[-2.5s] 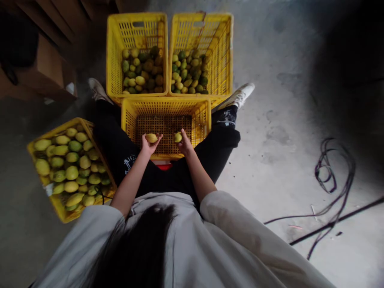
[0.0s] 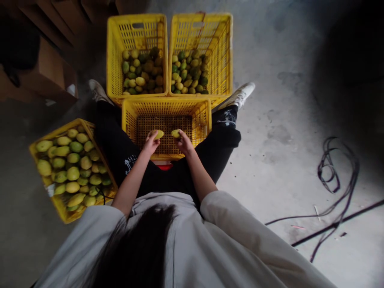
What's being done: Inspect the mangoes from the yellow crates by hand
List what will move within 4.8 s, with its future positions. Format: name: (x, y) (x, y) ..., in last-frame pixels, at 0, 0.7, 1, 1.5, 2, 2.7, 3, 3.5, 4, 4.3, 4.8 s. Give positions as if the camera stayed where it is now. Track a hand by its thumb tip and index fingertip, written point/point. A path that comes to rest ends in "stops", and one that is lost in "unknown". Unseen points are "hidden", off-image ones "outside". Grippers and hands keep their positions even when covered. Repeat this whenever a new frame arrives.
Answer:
left hand: (160, 129)/(156, 132) (154, 130)/(157, 129) (157, 128)/(157, 129) (153, 131)/(155, 130) (156, 134)/(157, 128) (156, 132)/(160, 127) stops

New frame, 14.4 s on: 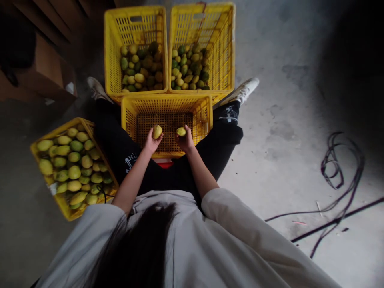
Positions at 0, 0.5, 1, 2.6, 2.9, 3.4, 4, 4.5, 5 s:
yellow mango: (157, 132) (156, 136) (149, 116) hidden hidden hidden hidden hidden hidden
small yellow-green mango: (181, 132) (178, 135) (189, 115) hidden hidden hidden hidden hidden hidden
large yellow-green mango: hidden hidden hidden (93, 187) (114, 122) (147, 125) (154, 132) (152, 130) (155, 133)
slender yellow mango: hidden hidden (183, 132) hidden (168, 111) (184, 126) (175, 131) (183, 132) (178, 130)
left hand: (155, 127)/(157, 125) (155, 128)/(154, 130) (139, 107)/(145, 108) (102, 176)/(91, 181) (119, 121)/(108, 121) (142, 122)/(147, 121) (148, 127)/(154, 124) (145, 125)/(150, 125) (149, 128)/(153, 125)
right hand: (183, 123)/(180, 129) (181, 129)/(182, 129) (193, 111)/(193, 109) unknown

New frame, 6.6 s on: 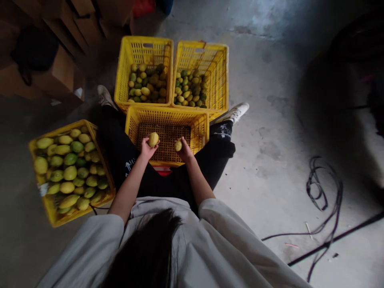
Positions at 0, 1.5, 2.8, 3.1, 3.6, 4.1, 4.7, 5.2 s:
left hand: (149, 137)/(152, 133) (153, 135)/(154, 135) (157, 138)/(155, 138) (154, 136)/(155, 137) (156, 136)/(157, 137) (157, 135)/(155, 138) (150, 138)/(158, 137) (160, 138)/(155, 140)

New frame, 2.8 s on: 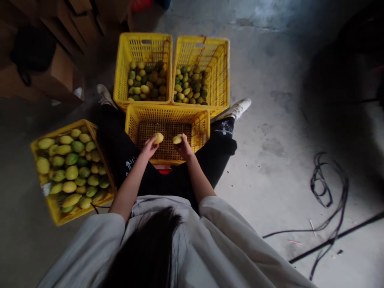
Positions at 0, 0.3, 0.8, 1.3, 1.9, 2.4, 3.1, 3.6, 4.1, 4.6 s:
right hand: (179, 131)/(178, 136) (178, 131)/(179, 138) (174, 138)/(176, 133) (181, 131)/(179, 134) (178, 134)/(178, 134) (182, 132)/(178, 134) (177, 135)/(177, 135) (183, 131)/(182, 136) (180, 133)/(178, 133) (180, 134)/(179, 137)

